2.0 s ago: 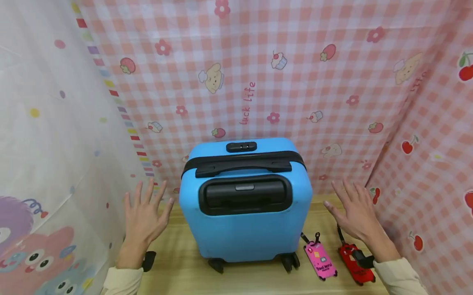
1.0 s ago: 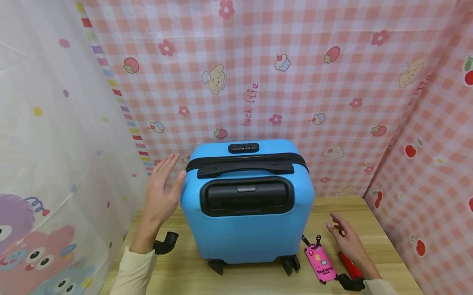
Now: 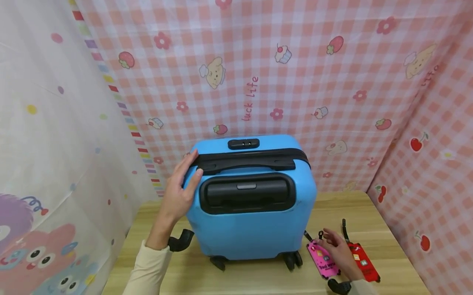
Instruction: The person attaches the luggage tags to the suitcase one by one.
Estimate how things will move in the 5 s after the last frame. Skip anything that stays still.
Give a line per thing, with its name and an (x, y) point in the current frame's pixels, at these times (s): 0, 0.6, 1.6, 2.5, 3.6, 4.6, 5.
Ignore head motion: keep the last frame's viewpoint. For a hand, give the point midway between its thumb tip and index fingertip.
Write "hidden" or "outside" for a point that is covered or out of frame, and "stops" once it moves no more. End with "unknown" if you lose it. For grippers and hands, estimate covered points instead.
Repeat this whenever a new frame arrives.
pink luggage tag: (322, 259) (322, 259) (322, 260) (323, 259) (321, 245) (327, 224) (330, 216)
right hand: (315, 229) (315, 234) (316, 236) (315, 236) (320, 224) (329, 201) (334, 193)

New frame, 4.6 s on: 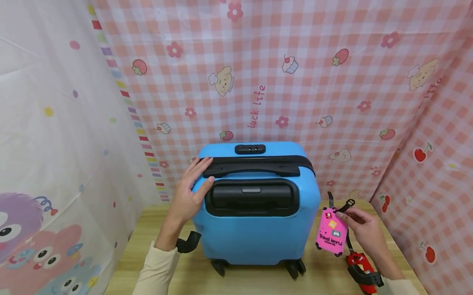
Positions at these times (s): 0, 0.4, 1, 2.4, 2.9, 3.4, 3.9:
pink luggage tag: (332, 232) (335, 224) (341, 215) (310, 213) (295, 216) (283, 221) (272, 223)
right hand: (333, 209) (339, 201) (344, 191) (307, 184) (292, 186) (278, 192) (264, 192)

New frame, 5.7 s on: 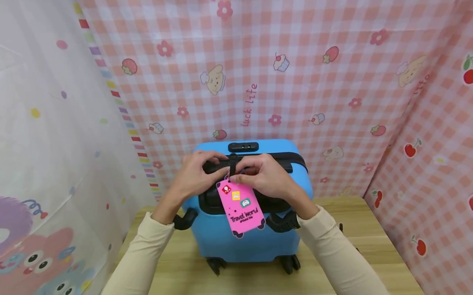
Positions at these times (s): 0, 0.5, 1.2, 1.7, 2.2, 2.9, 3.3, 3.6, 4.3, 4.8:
pink luggage tag: (240, 206) (241, 207) (238, 206) (237, 204) (237, 203) (229, 205) (228, 204) (230, 201) (225, 201) (225, 201)
left hand: (228, 164) (229, 166) (230, 166) (227, 160) (226, 159) stops
right hand: (230, 179) (232, 180) (232, 180) (231, 178) (230, 178) (227, 180) (228, 178) (228, 175) (231, 158) (228, 157)

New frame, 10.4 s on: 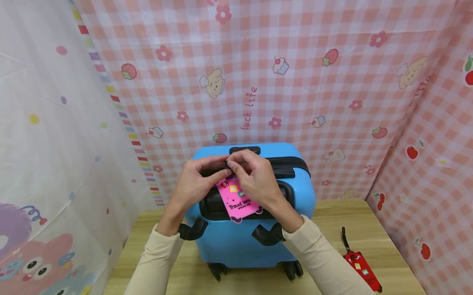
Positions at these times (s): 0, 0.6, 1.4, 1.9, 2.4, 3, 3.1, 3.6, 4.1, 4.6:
pink luggage tag: (239, 197) (232, 202) (229, 204) (229, 204) (231, 203) (239, 198) (239, 198) (240, 200) stops

